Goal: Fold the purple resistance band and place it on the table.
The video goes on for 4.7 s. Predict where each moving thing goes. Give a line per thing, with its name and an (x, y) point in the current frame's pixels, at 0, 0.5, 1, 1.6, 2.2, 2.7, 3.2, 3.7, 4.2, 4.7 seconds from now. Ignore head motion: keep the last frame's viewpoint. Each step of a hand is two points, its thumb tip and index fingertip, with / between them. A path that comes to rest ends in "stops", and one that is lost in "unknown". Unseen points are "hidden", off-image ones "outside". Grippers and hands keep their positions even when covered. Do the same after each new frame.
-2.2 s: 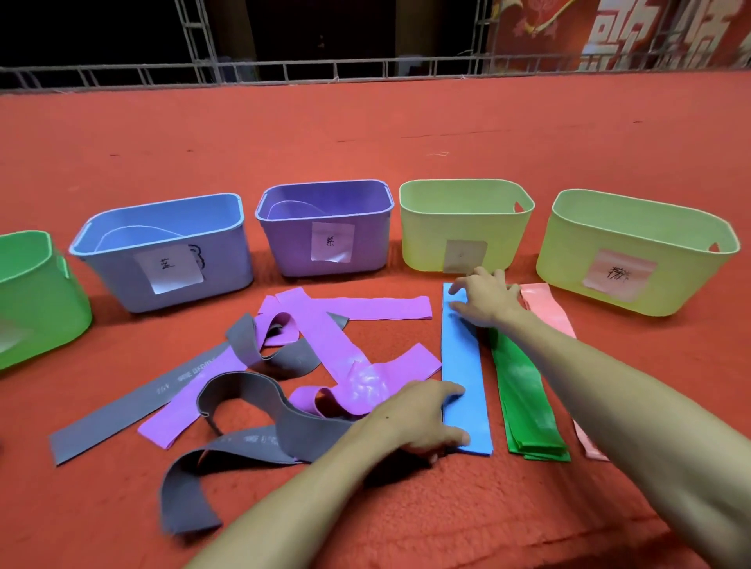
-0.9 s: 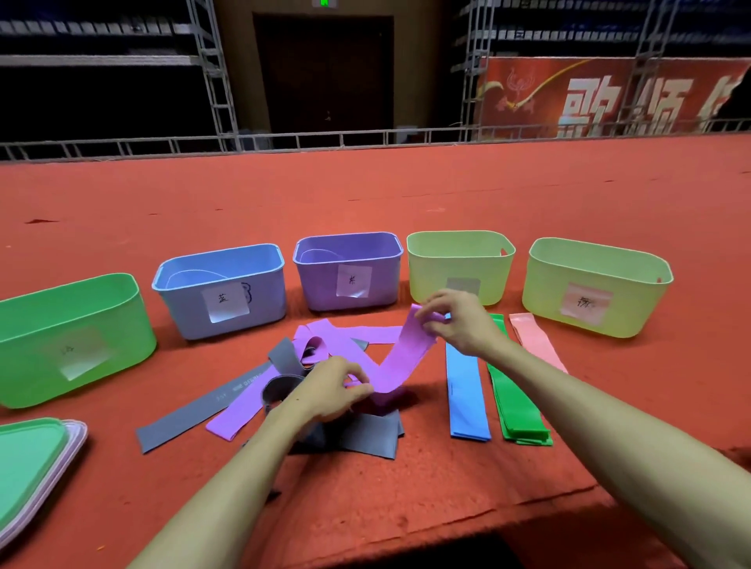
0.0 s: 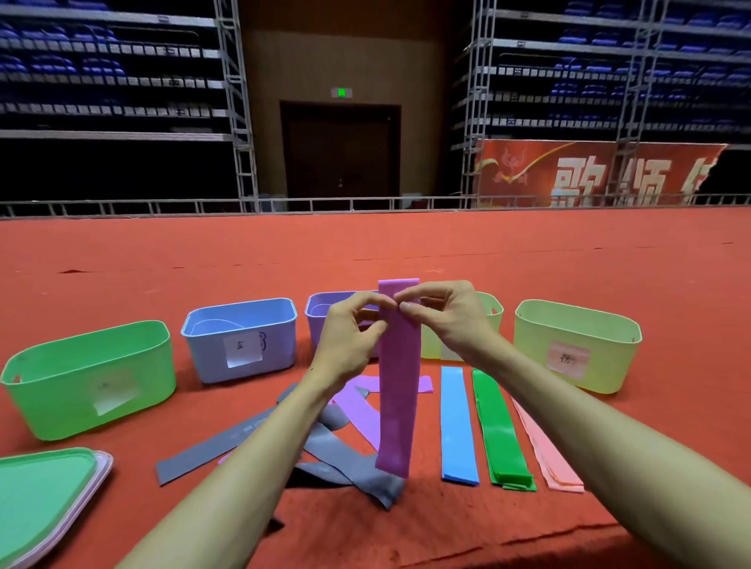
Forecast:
purple resistance band: (399, 375) (413, 359) (424, 376) (437, 394) (444, 421) (440, 430) (432, 414) (428, 416) (421, 419) (414, 418)
purple resistance band: (360, 414) (360, 414) (360, 414) (360, 414) (360, 414) (369, 415) (366, 423) (364, 411) (381, 389) (386, 404)
left hand: (381, 323)/(397, 307) (393, 333)/(400, 321) (421, 405)/(434, 359) (428, 488)/(441, 415) (405, 466)/(409, 451) (342, 384)/(345, 380) (329, 380)/(329, 381) (322, 367)/(334, 362) (365, 351)/(371, 321) (386, 347)/(388, 335)
right hand: (400, 308)/(394, 298) (413, 308)/(403, 295) (427, 303)/(420, 288) (444, 314)/(436, 301) (441, 356)/(434, 350) (421, 368)/(415, 359) (408, 369)/(400, 359) (407, 360)/(399, 347) (408, 356)/(394, 346) (404, 353)/(395, 342)

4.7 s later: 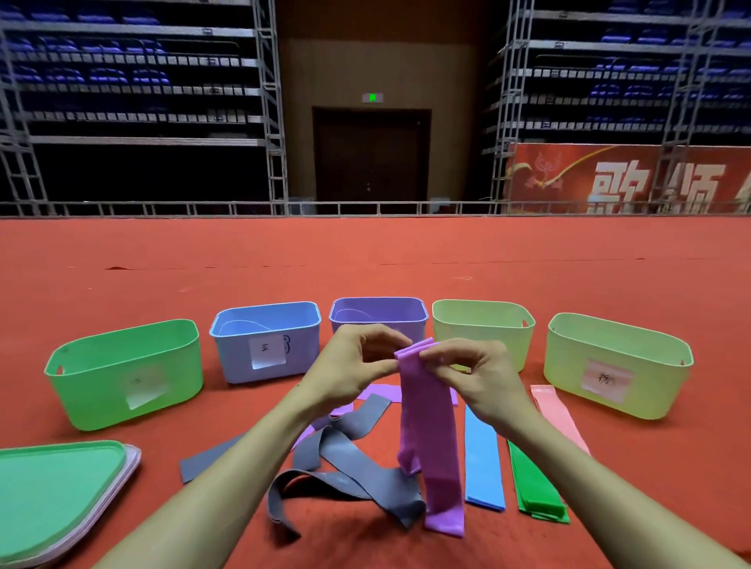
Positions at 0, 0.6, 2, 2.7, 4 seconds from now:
purple resistance band: (438, 438) (444, 440) (436, 414) (444, 391) (459, 460)
purple resistance band: (408, 422) (422, 431) (440, 424) hidden hidden
left hand: (410, 361)/(412, 348) (414, 365)/(424, 353) (417, 319)/(428, 300) (435, 452)/(411, 374) (425, 558)/(428, 515)
right hand: (429, 367)/(419, 356) (437, 370)/(427, 358) (439, 338)/(430, 322) (459, 307)/(450, 295) (464, 374)/(457, 363)

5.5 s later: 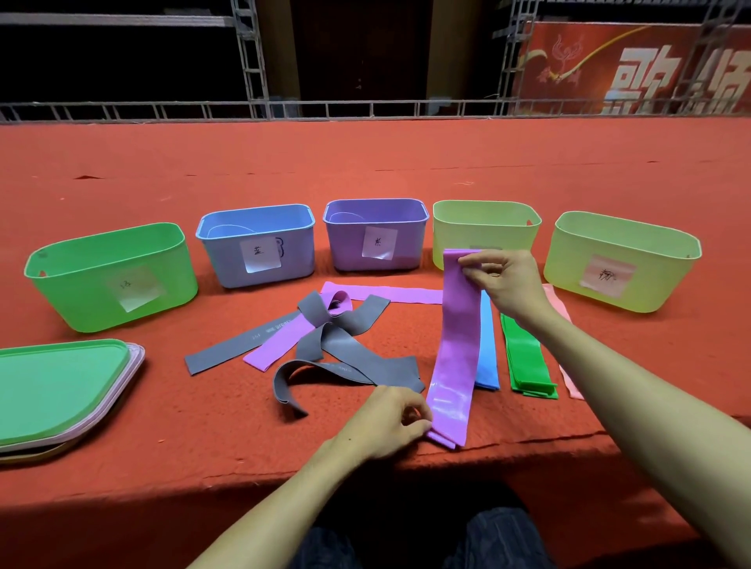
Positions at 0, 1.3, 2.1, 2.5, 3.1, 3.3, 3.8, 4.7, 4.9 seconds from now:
purple resistance band: (458, 350) (457, 351) (460, 354) (460, 354) (457, 365) (457, 365) (462, 342) (447, 330) (435, 327)
purple resistance band: (387, 293) (387, 293) (387, 293) (387, 293) (387, 293) (387, 293) (383, 291) (413, 267) (411, 270)
left hand: (425, 419)/(429, 420) (414, 417)/(420, 414) (428, 426)/(419, 420) (430, 425)/(431, 415) (398, 316)/(400, 316) (411, 304)/(413, 304) (436, 292)/(441, 294) (406, 244)/(417, 232) (410, 242)/(413, 230)
right hand: (468, 270)/(460, 261) (471, 273)/(463, 265) (472, 281)/(463, 272) (472, 280)/(464, 271) (470, 295)/(464, 286) (467, 301)/(461, 291) (465, 302)/(460, 291) (454, 256)/(449, 244) (444, 252)/(437, 237)

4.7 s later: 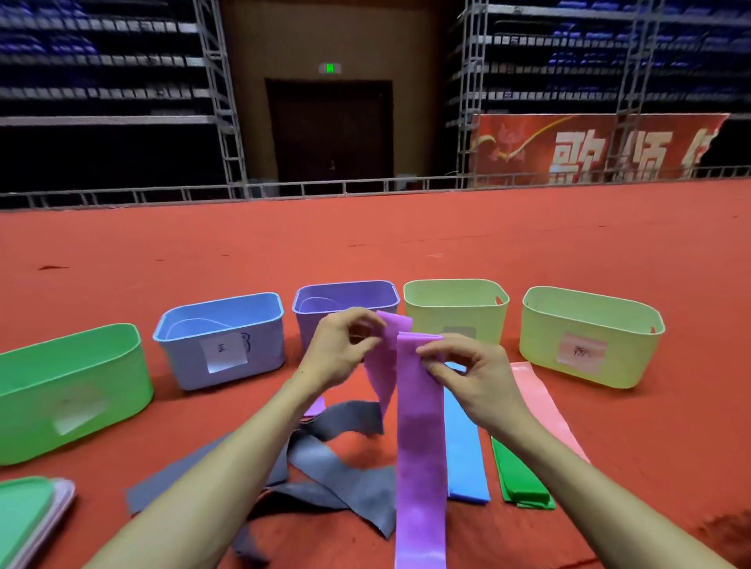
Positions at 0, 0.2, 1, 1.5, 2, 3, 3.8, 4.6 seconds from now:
purple resistance band: (421, 452) (408, 450) (414, 453) (413, 456) (422, 452) (417, 405) (423, 381) (424, 425)
purple resistance band: (383, 370) (379, 379) (382, 428) (382, 427) (390, 427) hidden hidden hidden
left hand: (374, 343)/(383, 332) (376, 346)/(377, 335) (391, 349)/(396, 322) (397, 353)/(400, 330) (408, 351)/(405, 332) (402, 398)/(383, 325) (412, 482)/(414, 402) (415, 536)/(425, 439)
right hand: (423, 362)/(415, 352) (411, 359)/(401, 347) (417, 354)/(401, 343) (410, 354)/(399, 344) (414, 353)/(408, 346) (420, 328)/(414, 311) (427, 281)/(421, 259) (425, 333)/(418, 318)

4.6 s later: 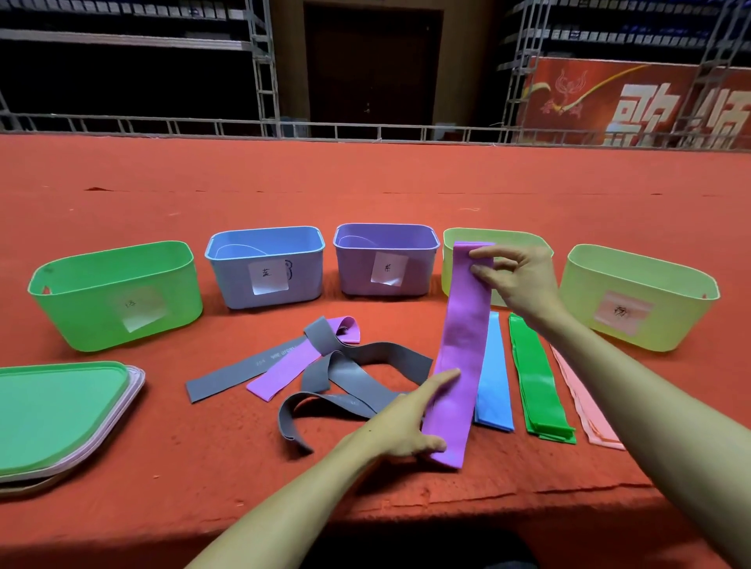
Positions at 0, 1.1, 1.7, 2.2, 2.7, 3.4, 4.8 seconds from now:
purple resistance band: (462, 354) (453, 379) (451, 376) (445, 365) (429, 339) (412, 340) (415, 338)
purple resistance band: (293, 363) (294, 362) (304, 347) (326, 294) (356, 271) (396, 341) hidden
left hand: (443, 447)/(461, 368) (250, 401)/(258, 398) (261, 348)/(269, 351) (283, 275)/(314, 257) (338, 208)/(338, 193) (390, 235)/(402, 221) (416, 241)/(414, 214)
right hand: (473, 270)/(469, 254) (455, 313)/(449, 296) (449, 311)/(444, 294) (441, 286)/(436, 268) (427, 259)/(420, 241) (422, 264)/(416, 245) (424, 268)/(422, 245)

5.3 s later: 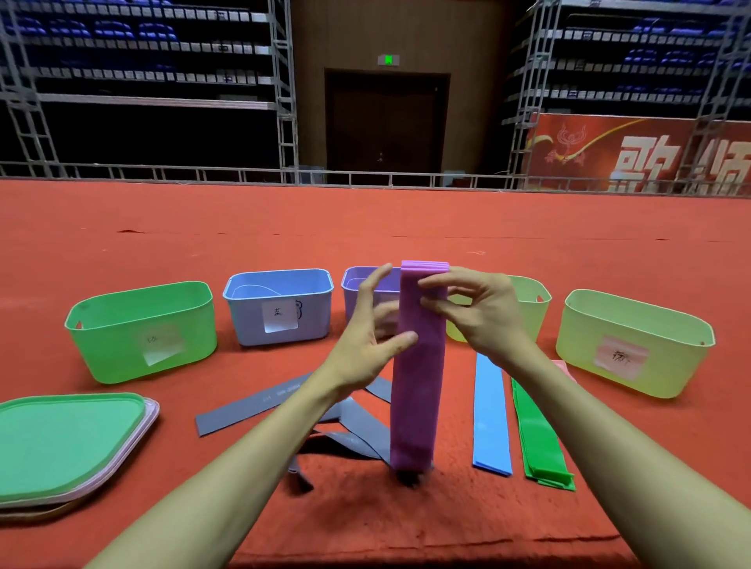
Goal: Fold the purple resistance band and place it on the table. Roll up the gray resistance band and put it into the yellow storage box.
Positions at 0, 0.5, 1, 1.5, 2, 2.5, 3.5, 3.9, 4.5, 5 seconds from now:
purple resistance band: (419, 366) (437, 348) (461, 374) (453, 398) (444, 403) (444, 406) (444, 408) (443, 401) stops
left hand: (416, 336)/(396, 266) (424, 406)/(416, 333) (445, 469)/(454, 387) (455, 471)/(453, 394) (453, 446)/(442, 388) (441, 454)/(438, 404) (443, 457)/(436, 403) (428, 440)/(432, 421) (394, 457)/(397, 448) (406, 461)/(398, 462)
right hand: (423, 301)/(420, 280) (450, 272)/(451, 252) (471, 300)/(468, 283) (453, 339)/(451, 327) (441, 359)/(439, 350) (442, 360)/(441, 352) (440, 366)/(440, 352) (443, 359)/(436, 354) (426, 450)/(422, 441) (428, 457)/(422, 451)

